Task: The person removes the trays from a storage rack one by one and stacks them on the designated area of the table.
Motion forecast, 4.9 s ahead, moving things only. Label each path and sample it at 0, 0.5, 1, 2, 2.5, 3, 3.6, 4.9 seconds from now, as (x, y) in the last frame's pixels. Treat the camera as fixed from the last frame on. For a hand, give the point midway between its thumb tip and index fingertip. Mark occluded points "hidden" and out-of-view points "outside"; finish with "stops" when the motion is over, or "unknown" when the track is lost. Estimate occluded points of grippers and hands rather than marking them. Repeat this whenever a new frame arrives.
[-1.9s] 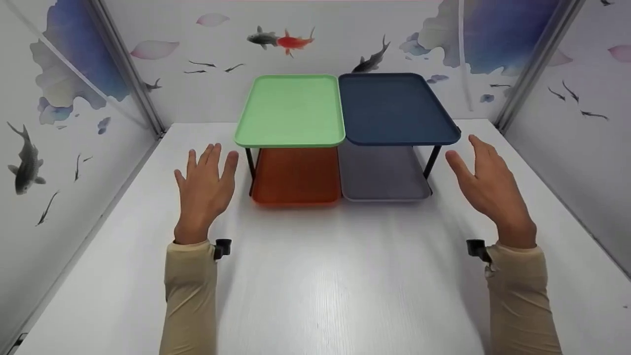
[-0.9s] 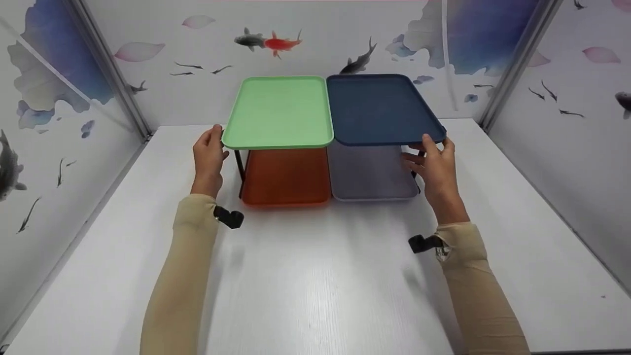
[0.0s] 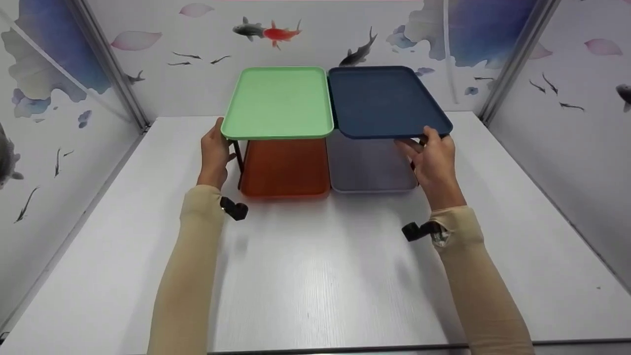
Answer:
dark blue tray: (385, 101) (400, 99) (397, 111) (382, 137) (376, 147) (372, 162) (367, 174) (356, 199)
right hand: (434, 125) (455, 125) (461, 134) (464, 148) (468, 151) (462, 158) (459, 167) (440, 181)

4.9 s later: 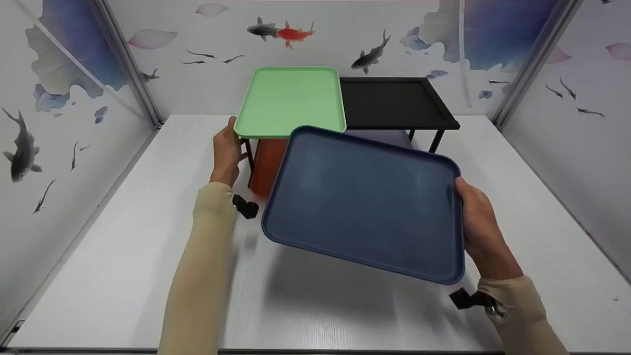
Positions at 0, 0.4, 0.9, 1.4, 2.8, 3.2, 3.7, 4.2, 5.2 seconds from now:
dark blue tray: (367, 200) (365, 206) (363, 213) (360, 221) (351, 243) (350, 247) (349, 249) (347, 249) (340, 252)
right hand: (453, 185) (451, 189) (448, 193) (441, 198) (420, 204) (416, 211) stops

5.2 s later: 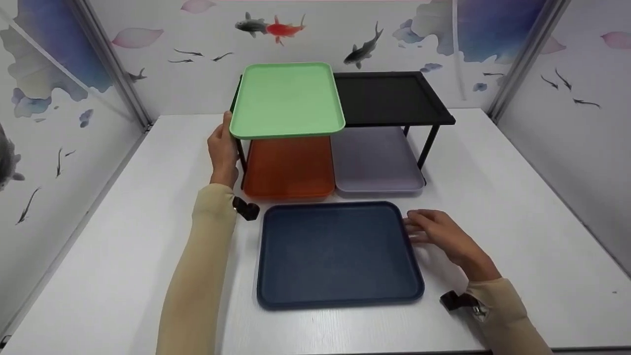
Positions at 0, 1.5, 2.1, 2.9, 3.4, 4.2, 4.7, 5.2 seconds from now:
light green tray: (287, 100) (287, 99) (294, 103) (330, 112) (350, 136) (357, 156) (359, 162) (358, 173)
right hand: (411, 214) (324, 129) (336, 128) (392, 136) (428, 157) (439, 165) (442, 171) (446, 177)

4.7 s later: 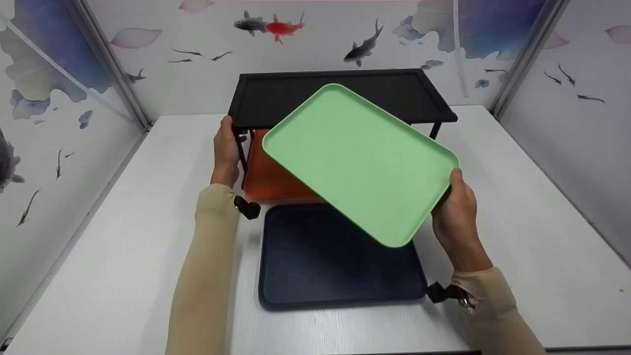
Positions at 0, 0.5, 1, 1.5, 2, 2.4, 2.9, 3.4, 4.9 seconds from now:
light green tray: (360, 161) (360, 172) (357, 183) (357, 198) (355, 212) (353, 220) (351, 231) (348, 236) (346, 246)
right hand: (444, 169) (448, 175) (444, 179) (444, 186) (435, 190) (430, 193) (424, 197) (419, 200) (411, 204)

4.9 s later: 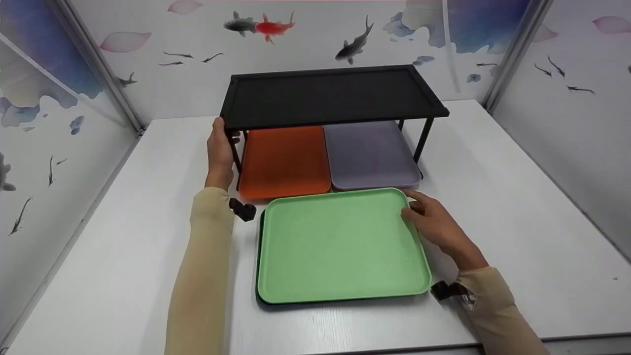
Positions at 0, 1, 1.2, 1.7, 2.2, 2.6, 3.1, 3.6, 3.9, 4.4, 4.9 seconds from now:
lavender tray: (370, 152) (370, 152) (370, 152) (369, 149) (371, 148) (375, 147) (382, 153) (381, 158) (380, 161) (378, 172) (368, 183)
right hand: (405, 200) (421, 180) (421, 172) (411, 170) (420, 167) (430, 167) (451, 163) (455, 165) (457, 164) (459, 165) (453, 167)

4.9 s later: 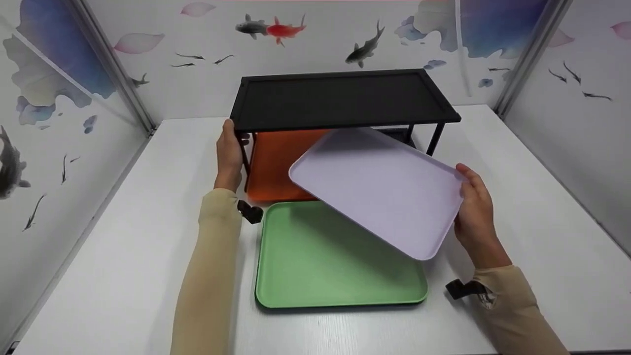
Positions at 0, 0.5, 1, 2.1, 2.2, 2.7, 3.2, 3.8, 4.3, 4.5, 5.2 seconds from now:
lavender tray: (378, 188) (368, 199) (360, 213) (356, 234) (356, 237) (352, 245) (345, 249) (340, 250) stops
right hand: (464, 173) (452, 175) (439, 178) (422, 186) (420, 186) (413, 192) (410, 201) (409, 207) (407, 197) (391, 183) (337, 176)

